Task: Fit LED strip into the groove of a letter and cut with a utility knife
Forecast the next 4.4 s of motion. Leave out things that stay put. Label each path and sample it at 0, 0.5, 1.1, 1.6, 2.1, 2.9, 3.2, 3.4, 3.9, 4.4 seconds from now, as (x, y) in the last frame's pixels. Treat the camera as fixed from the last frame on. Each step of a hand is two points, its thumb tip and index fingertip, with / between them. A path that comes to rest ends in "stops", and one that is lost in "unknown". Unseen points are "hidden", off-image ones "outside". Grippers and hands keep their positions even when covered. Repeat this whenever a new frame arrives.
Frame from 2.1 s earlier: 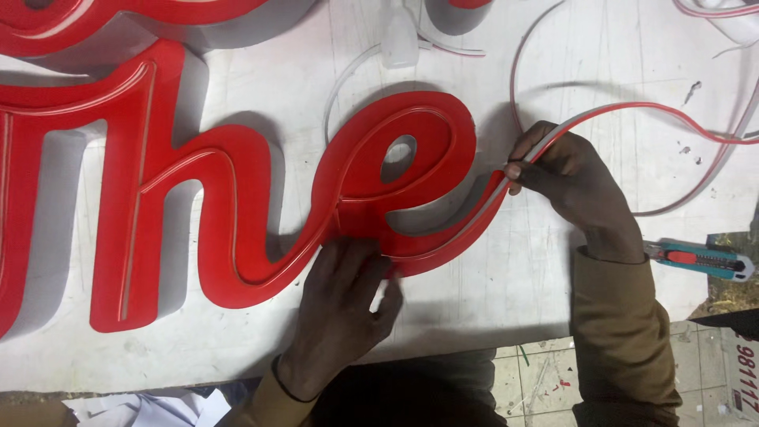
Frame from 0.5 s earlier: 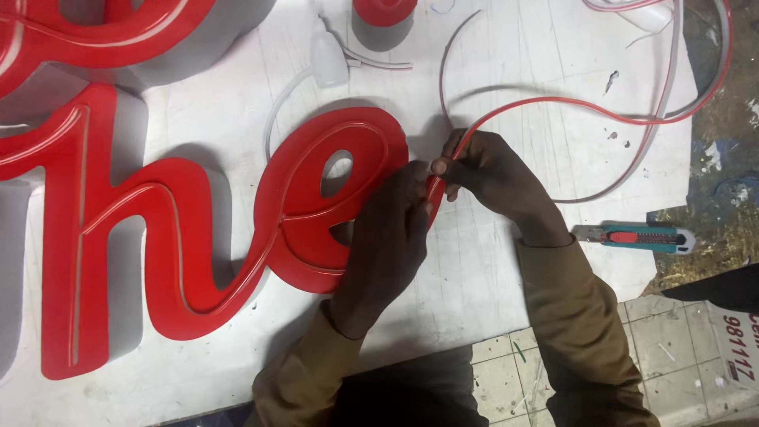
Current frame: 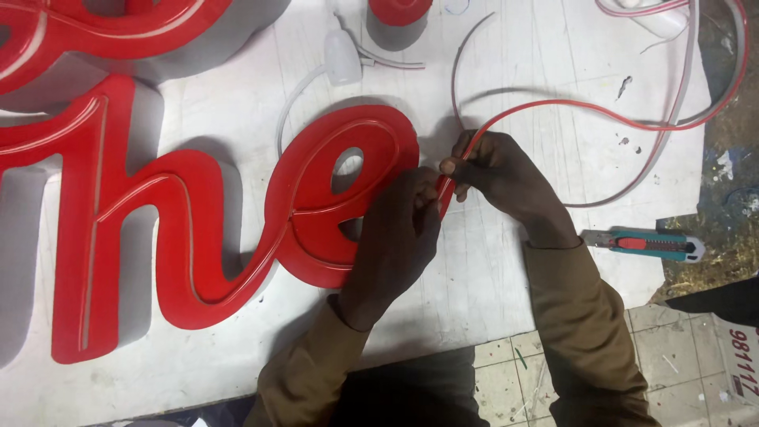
red and white LED strip: (629, 121) (625, 122) (623, 129) (621, 129) (621, 128) (624, 127) (623, 124) (625, 123) (621, 124) (598, 125)
left hand: (438, 208)/(438, 181) (444, 214)/(441, 184) (449, 215)/(447, 191) (440, 216)/(439, 209) (435, 225)/(440, 205) (425, 233)/(443, 208) (417, 234)/(427, 244) (420, 232)/(428, 242) (398, 259)/(400, 271) (372, 257)/(385, 266)
right hand: (440, 165)/(448, 170) (443, 164)/(443, 168) (450, 158)/(449, 172) (448, 158)/(449, 173) (446, 158)/(449, 174) (449, 162)/(450, 174) (445, 164)/(447, 177) (446, 164)/(449, 174) (439, 165)/(450, 191) (438, 169)/(455, 206)

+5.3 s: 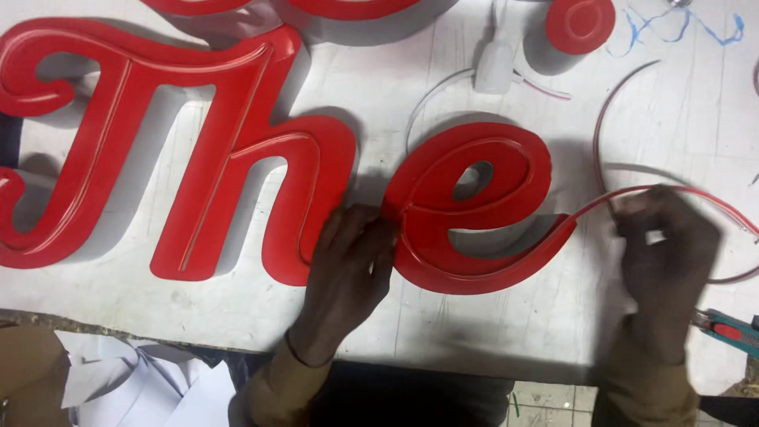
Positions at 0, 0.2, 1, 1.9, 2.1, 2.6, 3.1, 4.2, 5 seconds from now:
red and white LED strip: (726, 208) (717, 220) (681, 204) (696, 248) (694, 242) (696, 257) (703, 260) (736, 279) outside
left hand: (380, 235)/(396, 236) (399, 236)/(401, 232) (387, 228)/(391, 221) (387, 227)/(398, 226) (385, 236)/(396, 236) (396, 235)/(395, 239) (399, 240)/(399, 241) (447, 280)/(462, 284) (453, 282)/(470, 286)
right hand: (636, 204)/(622, 212) (426, 269)/(429, 249) (422, 260)/(409, 232) (430, 262)/(406, 237) (428, 258)/(409, 236) (438, 270)/(427, 260) (448, 265)/(429, 260) (483, 275)/(472, 276) (552, 251)/(550, 253)

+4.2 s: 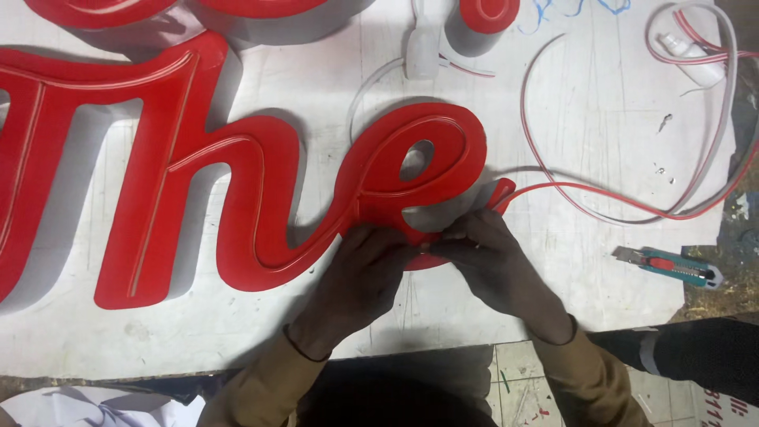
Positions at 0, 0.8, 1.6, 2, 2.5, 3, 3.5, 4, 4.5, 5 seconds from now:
red and white LED strip: (643, 206) (675, 177) (667, 167) (670, 152) (658, 127) (632, 107) (633, 107) (680, 146) (683, 178) (712, 145)
left hand: (403, 257)/(417, 258) (408, 258)/(424, 258) (464, 240)/(458, 253) (468, 232)/(471, 235) (488, 224)/(464, 246) (467, 198)/(459, 208) (475, 191)/(491, 184) (503, 199)/(497, 199) (495, 203)/(498, 205) (502, 209)/(504, 207)
right hand: (437, 247)/(426, 250) (495, 215)/(494, 217) (502, 208)/(488, 213) (525, 179)/(509, 174) (516, 192)/(506, 194) (514, 183)/(518, 175) (518, 169)/(522, 169) (504, 174)/(503, 171) (540, 167)/(541, 183) (516, 154)/(518, 169)

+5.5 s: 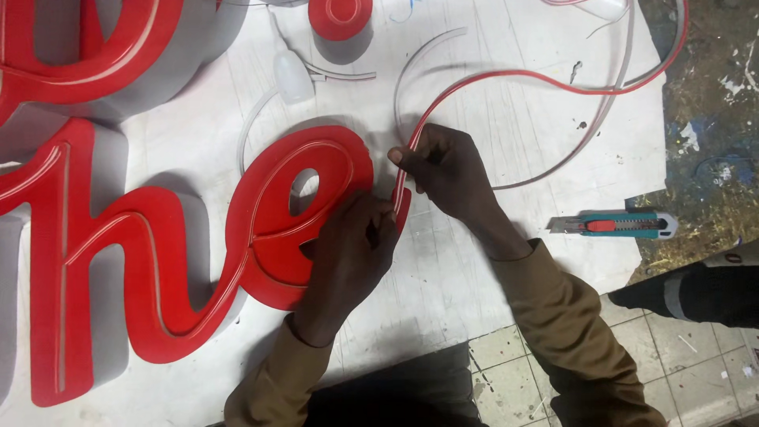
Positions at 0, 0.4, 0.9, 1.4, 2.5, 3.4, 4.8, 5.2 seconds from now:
red and white LED strip: (584, 90) (583, 75) (572, 100) (567, 101) (585, 119) (566, 132) (577, 165) (572, 173)
teal and red utility knife: (614, 225) (614, 225) (614, 225) (614, 225) (614, 225) (614, 225) (441, 212) (433, 219)
left hand: (393, 216)/(394, 219) (393, 214)/(393, 218) (398, 230)/(396, 226) (398, 220)/(399, 204) (394, 202)/(392, 200) (399, 209)/(394, 213) (399, 205)/(395, 203) (393, 206)/(394, 204)
right hand: (395, 153)/(413, 166) (395, 152)/(415, 168) (401, 144)/(404, 166) (399, 145)/(399, 163) (411, 130)/(422, 161) (444, 166)/(444, 178) (446, 238)/(445, 203) (439, 240)/(433, 202)

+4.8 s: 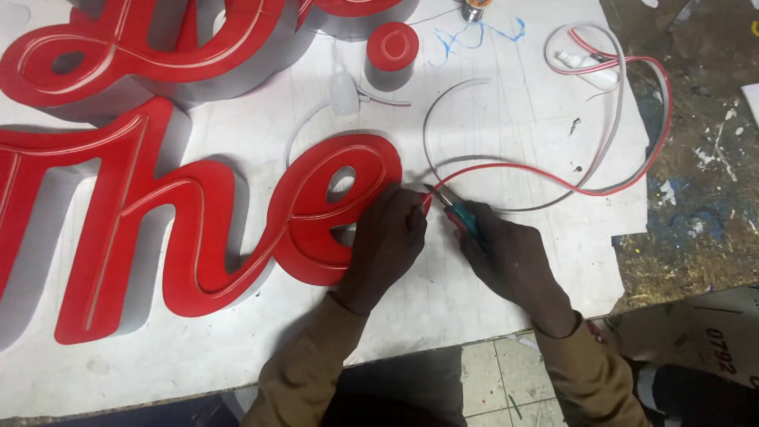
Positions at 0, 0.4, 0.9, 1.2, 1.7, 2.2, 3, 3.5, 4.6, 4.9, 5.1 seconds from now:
red and white LED strip: (575, 189) (571, 192) (574, 156) (564, 192) (571, 184) (560, 193) stops
teal and red utility knife: (460, 216) (453, 220) (450, 222) (453, 235) (443, 257) (439, 260) (435, 262) (433, 260) stops
left hand: (423, 208)/(419, 206) (420, 205)/(420, 205) (411, 205)/(415, 207) (410, 224)/(410, 219) (408, 228)/(412, 229) (408, 233)/(413, 234) (408, 232)/(414, 235) (408, 230)/(412, 236) (410, 235)/(415, 235) stops
right hand: (461, 240)/(463, 211) (455, 240)/(453, 208) (447, 238)/(447, 207) (450, 250)/(449, 216) (438, 271)/(440, 227) (431, 271)/(440, 236) (425, 274)/(436, 239) (423, 272)/(433, 240) (426, 268)/(432, 236) (423, 266)/(431, 235) (420, 267)/(429, 235)

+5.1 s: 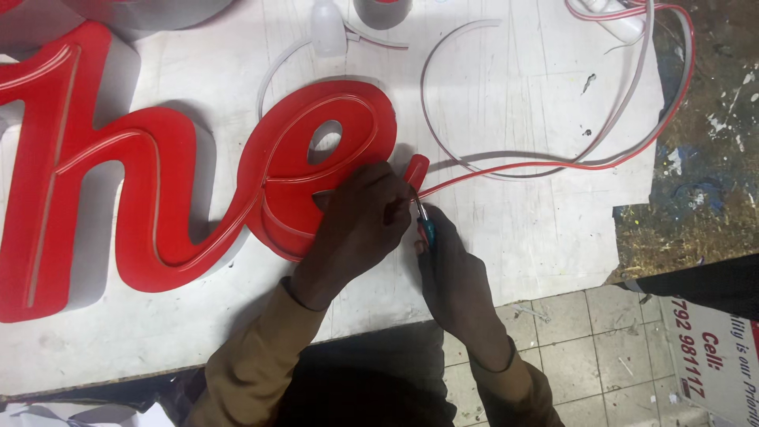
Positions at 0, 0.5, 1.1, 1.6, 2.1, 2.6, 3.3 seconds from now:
red and white LED strip: (579, 165) (580, 167) (581, 169) (581, 167) (581, 171) (575, 181) (578, 179)
right hand: (414, 241)/(424, 204) (416, 248)/(426, 210) (421, 255)/(429, 218) (422, 247)/(427, 207) (419, 251)/(425, 207) stops

